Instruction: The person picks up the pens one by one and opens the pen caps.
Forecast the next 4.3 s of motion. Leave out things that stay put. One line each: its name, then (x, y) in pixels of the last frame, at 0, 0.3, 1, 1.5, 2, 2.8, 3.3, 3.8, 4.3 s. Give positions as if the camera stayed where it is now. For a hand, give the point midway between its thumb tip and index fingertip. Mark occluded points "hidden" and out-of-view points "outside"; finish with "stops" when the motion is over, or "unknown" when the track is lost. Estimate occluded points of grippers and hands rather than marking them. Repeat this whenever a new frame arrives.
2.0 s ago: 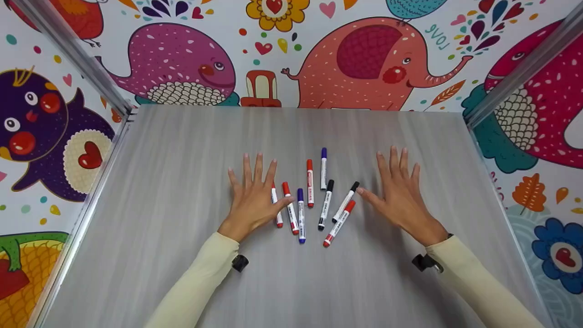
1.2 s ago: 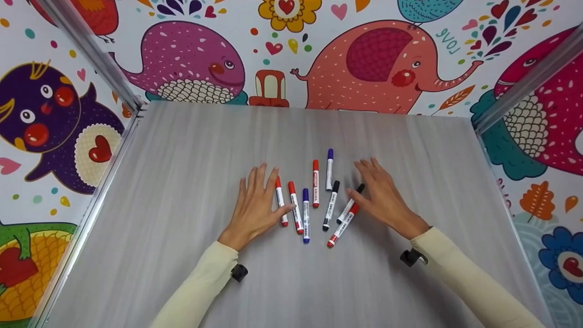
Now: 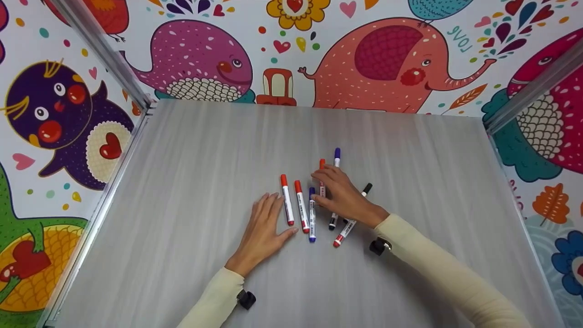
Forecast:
white marker with red ends: (288, 201) (288, 201) (288, 201) (288, 201) (288, 200) (306, 201) (323, 201) (331, 207) (334, 208)
red marker cap: (283, 180) (283, 180) (283, 180) (283, 180) (284, 179) (305, 177) (324, 177) (330, 180) (335, 182)
left hand: (290, 218) (289, 219) (290, 218) (289, 218) (291, 217) (303, 215) (321, 216) (333, 220) (334, 223)
right hand: (311, 190) (304, 190) (289, 189) (282, 188) (282, 187) (303, 183) (322, 183) (327, 186) (330, 186)

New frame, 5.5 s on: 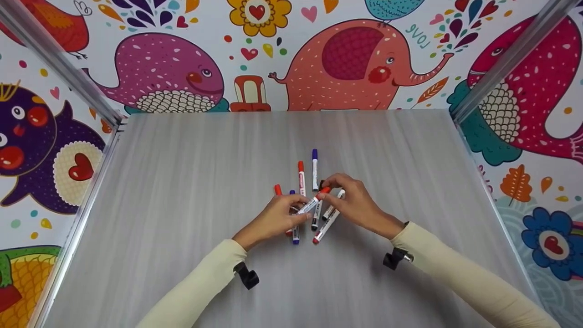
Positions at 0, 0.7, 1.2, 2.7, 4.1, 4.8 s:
white marker with red ends: (305, 209) (305, 210) (308, 210) (309, 209) (309, 213) (283, 202)
red marker cap: (324, 191) (326, 204) (328, 209) (323, 207) (322, 212) (346, 191)
left hand: (312, 214) (312, 217) (312, 216) (316, 215) (315, 220) (293, 211)
right hand: (319, 197) (320, 209) (318, 217) (317, 215) (318, 220) (339, 199)

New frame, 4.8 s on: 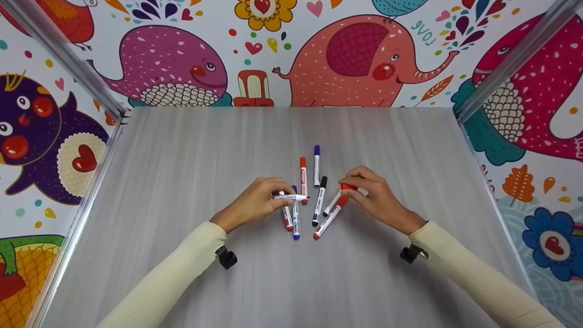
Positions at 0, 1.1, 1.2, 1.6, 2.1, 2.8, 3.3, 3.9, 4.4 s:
white marker with red ends: (284, 197) (253, 185) (252, 184) (247, 185) (246, 183) stops
red marker cap: (348, 187) (364, 178) (364, 178) (369, 180) stops
left hand: (294, 206) (260, 192) (259, 191) (253, 190) (251, 188) (250, 186) (250, 186) (259, 194) (264, 205)
right hand: (340, 195) (359, 186) (360, 186) (363, 187) (366, 187) (366, 186) (362, 182) (352, 182) (342, 184)

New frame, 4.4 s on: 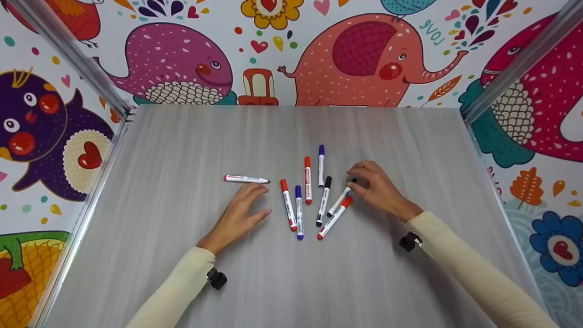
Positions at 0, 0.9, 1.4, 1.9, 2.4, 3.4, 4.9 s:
white marker with red ends: (289, 205) (289, 205) (289, 205) (289, 205) (289, 205) (288, 204) (308, 211)
red marker cap: (284, 185) (284, 185) (284, 185) (284, 185) (284, 185) (284, 184) (308, 184)
left hand: (268, 205) (282, 219) (289, 221) (292, 224) (294, 224) (294, 221) (309, 220)
right hand: (347, 185) (325, 185) (313, 187) (298, 189) (289, 191) (282, 189) (304, 190)

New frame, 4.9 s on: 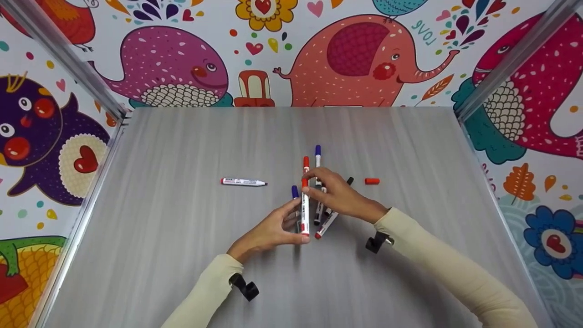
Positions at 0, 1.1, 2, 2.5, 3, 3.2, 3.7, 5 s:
red marker cap: (305, 183) (317, 191) (323, 203) (323, 208) stops
right hand: (301, 189) (310, 194) (316, 206) (314, 216) stops

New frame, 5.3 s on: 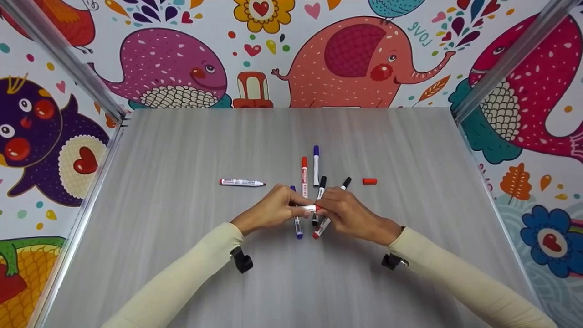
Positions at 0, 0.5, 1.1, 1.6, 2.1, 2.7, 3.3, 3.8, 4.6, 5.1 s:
white marker with red ends: (306, 209) (293, 203) (286, 199) (277, 197) (267, 199) (254, 204) (246, 205) (240, 203) (237, 197) (235, 196)
red marker cap: (320, 209) (334, 203) (346, 191) (349, 192) (352, 192) (358, 192) (364, 192) (368, 190) (372, 190) (374, 190)
left hand: (314, 215) (304, 208) (298, 206) (287, 204) (277, 206) (263, 211) (254, 212) (249, 209) (243, 202) (241, 199)
right hand: (313, 216) (326, 206) (337, 199) (340, 201) (347, 200) (355, 201) (360, 200) (364, 197) (369, 197) (370, 196)

